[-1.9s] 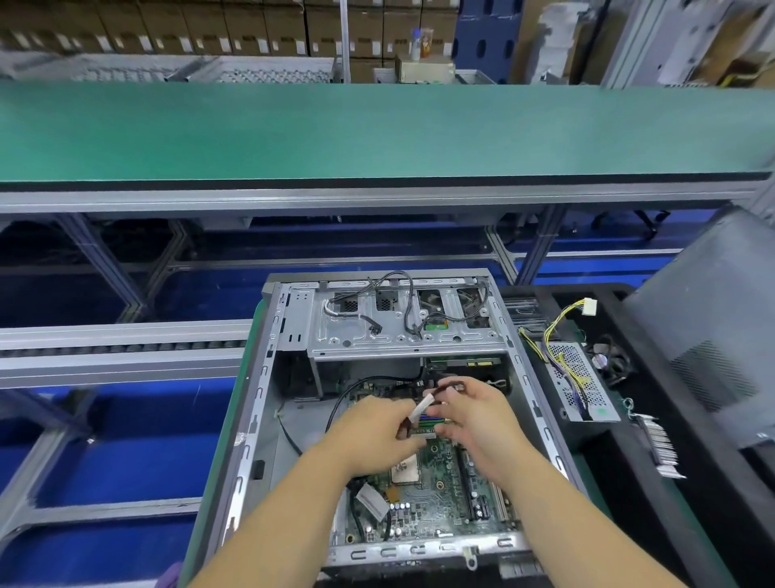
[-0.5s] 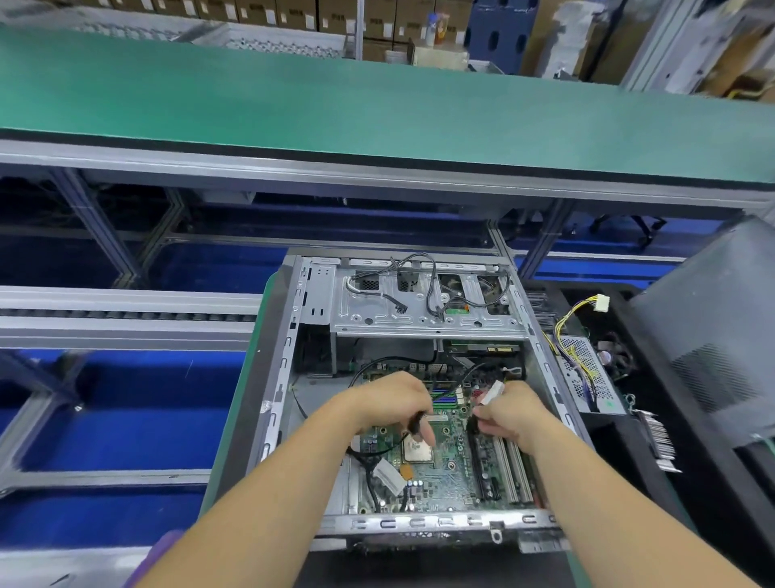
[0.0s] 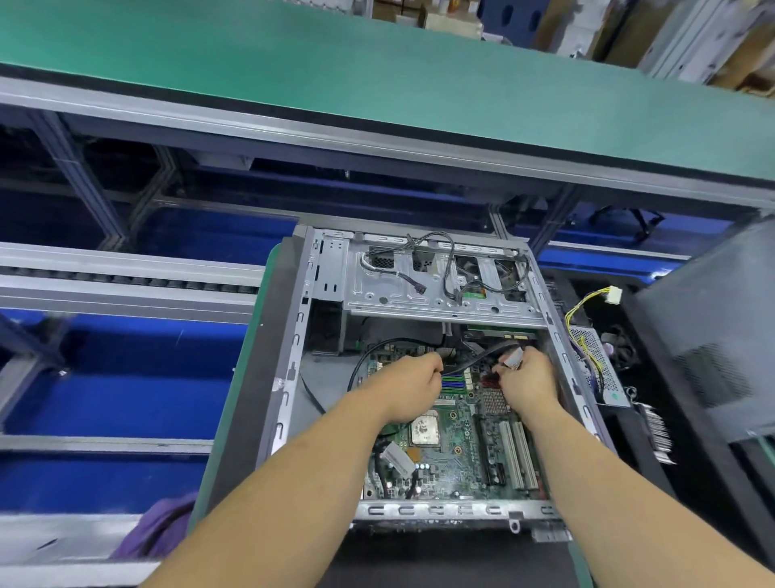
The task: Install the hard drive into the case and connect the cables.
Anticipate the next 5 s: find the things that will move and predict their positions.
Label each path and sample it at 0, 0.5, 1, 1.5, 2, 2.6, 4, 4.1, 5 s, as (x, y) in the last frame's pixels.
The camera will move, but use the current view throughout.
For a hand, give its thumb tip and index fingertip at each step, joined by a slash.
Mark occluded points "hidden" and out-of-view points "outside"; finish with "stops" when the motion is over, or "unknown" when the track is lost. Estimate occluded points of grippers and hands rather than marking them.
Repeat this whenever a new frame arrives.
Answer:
left hand: (438, 373)/(436, 383) (432, 376)/(432, 383) (432, 374)/(430, 383) (431, 375)/(432, 382) (418, 356)/(422, 356) (431, 360)/(444, 370) (394, 365)/(408, 357) (394, 363)/(406, 353) (403, 355)/(415, 355)
right hand: (503, 370)/(503, 367) (506, 373)/(498, 370) (500, 370)/(498, 369) (498, 373)/(494, 369) (500, 388)/(481, 380) (490, 376)/(496, 381) (460, 425)/(450, 412) (459, 428)/(451, 420) (466, 414)/(466, 408)

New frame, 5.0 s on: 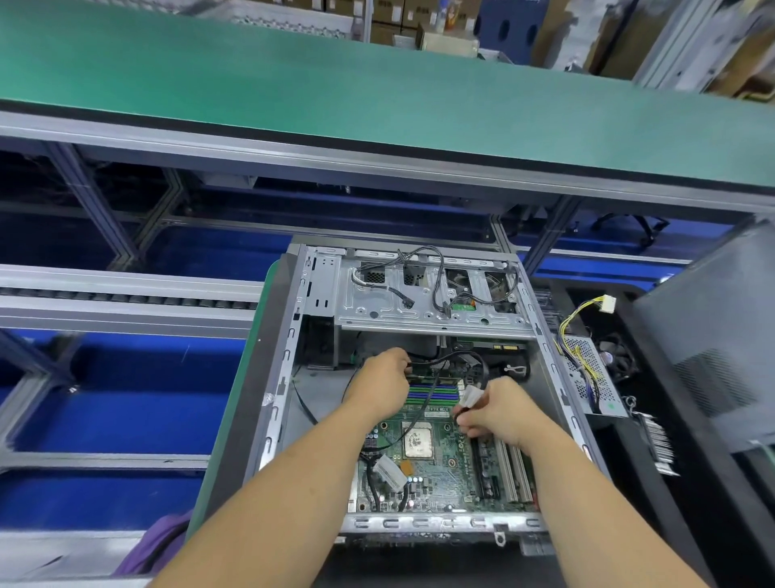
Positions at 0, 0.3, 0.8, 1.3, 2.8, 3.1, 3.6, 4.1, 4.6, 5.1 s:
black SATA data cable with white label: (466, 352) (482, 350) (480, 352) (480, 355) (471, 361) (482, 352) (493, 382) (494, 407) (492, 406) (487, 408)
left hand: (396, 367)/(408, 367) (424, 369)/(433, 375) (424, 372)/(431, 372) (421, 372)/(430, 372) (436, 382)/(440, 373) (473, 333)/(473, 320) (486, 361)/(461, 349) (483, 353)/(471, 362) (484, 350)/(469, 354) (481, 348)/(449, 347)
right hand: (459, 426)/(459, 420) (491, 386)/(486, 386) (493, 388)/(485, 392) (494, 391)/(482, 391) (498, 389)/(502, 367) (472, 364)/(455, 367) (492, 371)/(473, 378) (499, 370)/(480, 379) (495, 362)/(477, 364) (499, 368)/(482, 365)

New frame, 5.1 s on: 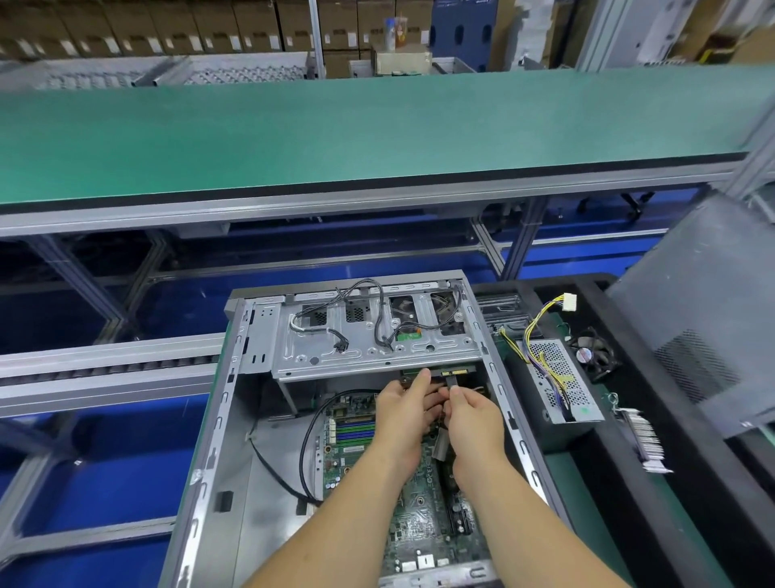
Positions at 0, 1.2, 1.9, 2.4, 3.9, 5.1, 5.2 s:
black SATA data cable with white label: (442, 439) (445, 440) (447, 454) (449, 469) stops
black SATA power cable with multiple connectors: (380, 302) (380, 302) (381, 301) (353, 403) (368, 432) (390, 445) (396, 452)
left hand: (431, 375)/(406, 376) (429, 374)/(410, 382) (342, 380)/(349, 399) (357, 382)/(365, 388) (365, 397)/(371, 387) (372, 408)/(375, 432) (380, 411)/(380, 436)
right hand: (453, 392)/(434, 393) (446, 383)/(428, 397) (367, 347)/(373, 329) (377, 507)/(363, 520) (385, 426)/(375, 433) (403, 402)/(392, 389) (426, 376)/(410, 372)

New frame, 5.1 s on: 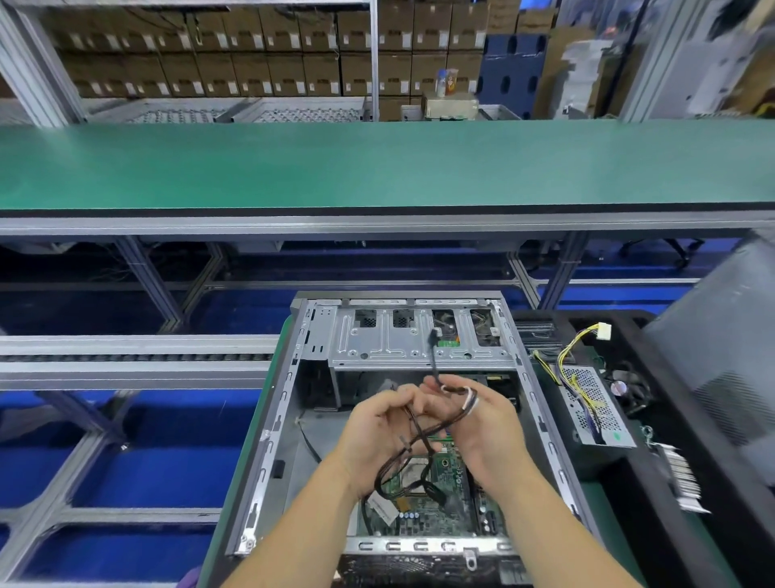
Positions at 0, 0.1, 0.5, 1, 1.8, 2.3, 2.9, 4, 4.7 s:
black SATA power cable with multiple connectors: (430, 432) (435, 437) (449, 389) (462, 380) (462, 414) (463, 422) (449, 398) (447, 433) (447, 405)
left hand: (418, 394)/(420, 414) (425, 397)/(424, 417) (365, 363)/(382, 370) (358, 379)/(352, 377) (435, 426)/(445, 425) (446, 430)/(443, 450) (381, 372)/(387, 383) (448, 435)/(445, 432) (444, 401)/(453, 406)
right hand: (443, 395)/(434, 384) (466, 373)/(451, 369) (524, 318)/(511, 312) (575, 322)/(566, 327) (513, 339)/(505, 353) (520, 339)/(510, 351) (513, 359)/(494, 352) (439, 406)/(437, 400) (448, 405)/(439, 404)

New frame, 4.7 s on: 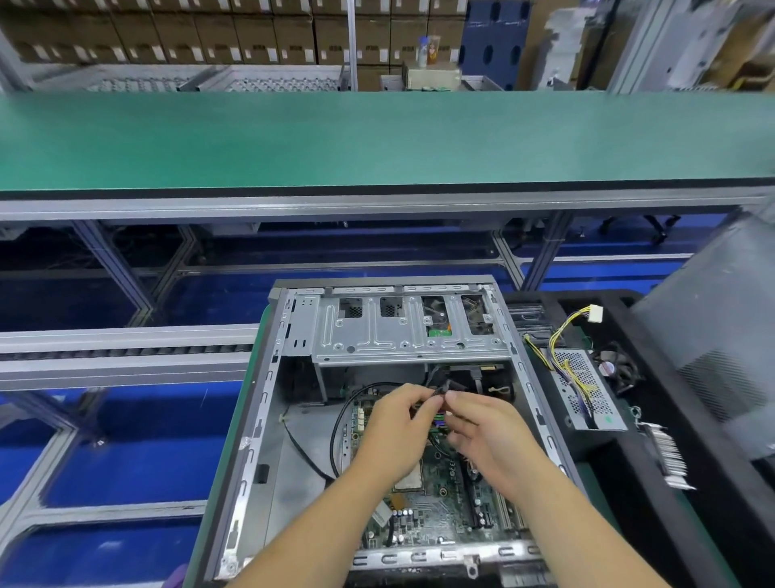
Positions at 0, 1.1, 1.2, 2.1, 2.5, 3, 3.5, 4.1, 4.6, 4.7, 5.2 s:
black SATA power cable with multiple connectors: (440, 398) (333, 369) (348, 379) (466, 452) (469, 442) (473, 420) (473, 422) (476, 415) (473, 423) (476, 416) (470, 416)
left hand: (438, 395)/(447, 400) (169, 278)/(174, 249) (277, 306)/(286, 279) (483, 397)/(487, 409) (476, 391)/(483, 403) (473, 390)/(480, 397) (472, 390)/(481, 398) (486, 377)/(482, 403) (477, 385)/(477, 395) (474, 386)/(471, 400) (478, 396)/(483, 403)
right hand: (442, 399)/(432, 397) (484, 375)/(465, 395) (468, 382)/(468, 411) (494, 403)/(486, 392) (481, 398)/(485, 389) (499, 391)/(501, 386) (489, 388)/(482, 387) (490, 401)/(466, 403) (489, 395)/(478, 394) (494, 399)/(480, 410) (493, 393)/(473, 393)

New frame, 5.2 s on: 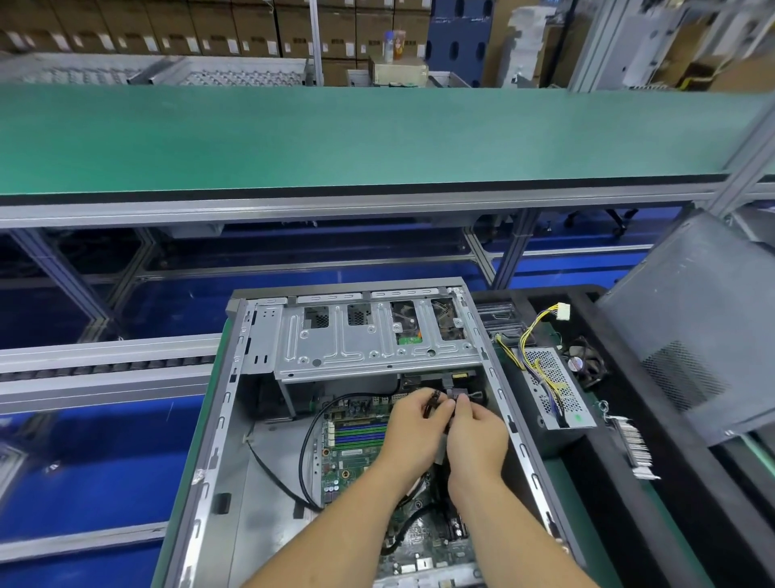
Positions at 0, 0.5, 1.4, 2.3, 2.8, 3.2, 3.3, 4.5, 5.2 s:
black SATA power cable with multiple connectors: (442, 424) (437, 414) (438, 412) (430, 400) (428, 406) (430, 460) (429, 452) (383, 418) (389, 415)
left hand: (449, 403)/(455, 410) (448, 401)/(452, 410) (449, 399)/(455, 415) (445, 396)/(462, 392) (438, 407)/(453, 403) (415, 429)/(422, 432) (413, 438)/(429, 436) (375, 435)/(381, 425) (370, 418)/(363, 409)
right hand: (464, 398)/(444, 400) (465, 387)/(449, 392) (467, 381)/(448, 394) (460, 363)/(445, 387) (454, 371)/(445, 387) (457, 406)/(477, 415) (451, 417)/(471, 432) (394, 412)/(383, 394) (413, 411)/(398, 392)

